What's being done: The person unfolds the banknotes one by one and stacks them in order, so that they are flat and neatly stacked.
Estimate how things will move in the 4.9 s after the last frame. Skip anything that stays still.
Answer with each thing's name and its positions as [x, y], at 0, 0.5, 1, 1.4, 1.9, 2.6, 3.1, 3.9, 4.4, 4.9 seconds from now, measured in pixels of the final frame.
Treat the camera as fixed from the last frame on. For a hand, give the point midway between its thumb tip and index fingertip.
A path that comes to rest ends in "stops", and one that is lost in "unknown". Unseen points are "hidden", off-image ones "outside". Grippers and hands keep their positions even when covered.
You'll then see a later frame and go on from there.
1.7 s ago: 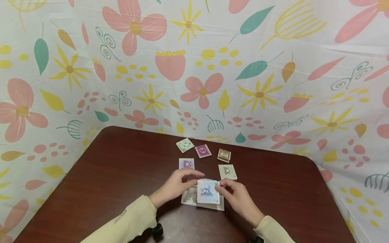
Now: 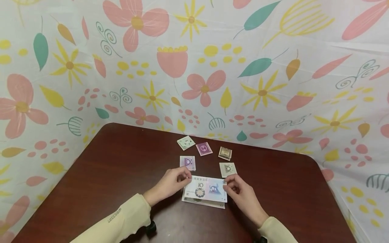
left hand: [197, 180] [197, 185] [196, 186] stops
right hand: [231, 186] [226, 192] stops

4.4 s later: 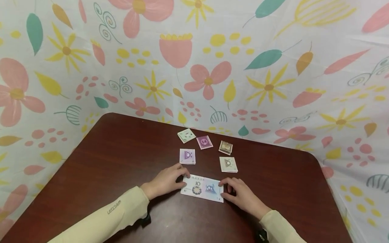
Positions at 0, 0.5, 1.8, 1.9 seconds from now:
left hand: [194, 182] [193, 181] [192, 166] [191, 161]

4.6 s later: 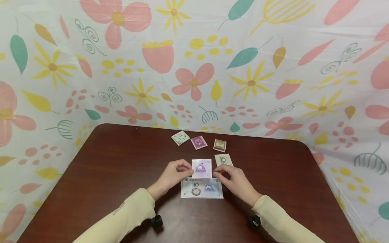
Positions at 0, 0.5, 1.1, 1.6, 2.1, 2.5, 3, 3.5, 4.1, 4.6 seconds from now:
light purple 5 play banknote: [202, 168] [205, 173] [207, 174] [206, 178] [208, 179] [209, 172] [207, 176] [202, 187] stops
left hand: [199, 171] [203, 178] [204, 170] [207, 166] [210, 169] [206, 171] [196, 170] [193, 182] [193, 184] [193, 190]
right hand: [220, 175] [219, 175] [220, 175] [218, 175] [220, 177] [225, 171] [230, 174] [224, 186] stops

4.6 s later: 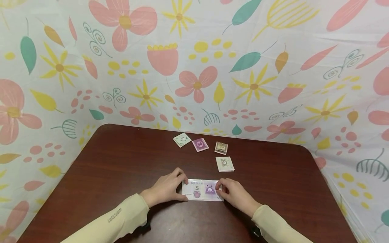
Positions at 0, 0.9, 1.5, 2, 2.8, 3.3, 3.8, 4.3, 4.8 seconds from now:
mint green play banknote: [182, 140] [182, 140] [184, 140] [182, 142] [174, 149] [176, 154] [186, 158] [200, 173] [204, 181]
left hand: [194, 192] [187, 155] [190, 138] [189, 138] [175, 146] [175, 152] [184, 161] [197, 176] [201, 183]
right hand: [223, 190] [224, 192] [224, 193] [224, 193] [224, 193] [224, 193] [224, 188] [219, 176] [219, 179]

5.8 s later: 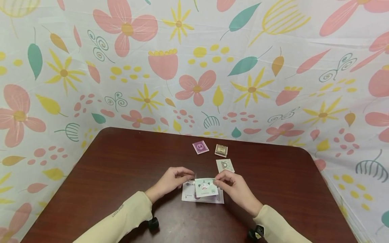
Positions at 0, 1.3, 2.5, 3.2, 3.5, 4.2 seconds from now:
left hand: [199, 177] [194, 179] [194, 189] stops
right hand: [220, 182] [229, 181] [225, 192] [225, 191] [225, 192] [236, 169]

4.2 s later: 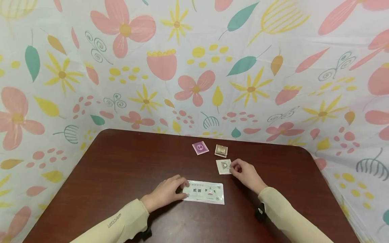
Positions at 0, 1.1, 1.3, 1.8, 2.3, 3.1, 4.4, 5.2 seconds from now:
pale olive play banknote: [224, 167] [227, 170] [229, 172] [230, 169] [222, 177] [207, 186] [204, 181] [205, 188]
left hand: [194, 192] [194, 192] [194, 192] [194, 192] [197, 188] [205, 188] [202, 184] [200, 179]
right hand: [236, 169] [239, 167] [240, 165] [242, 164] [229, 170] [219, 175] [217, 178] [219, 181]

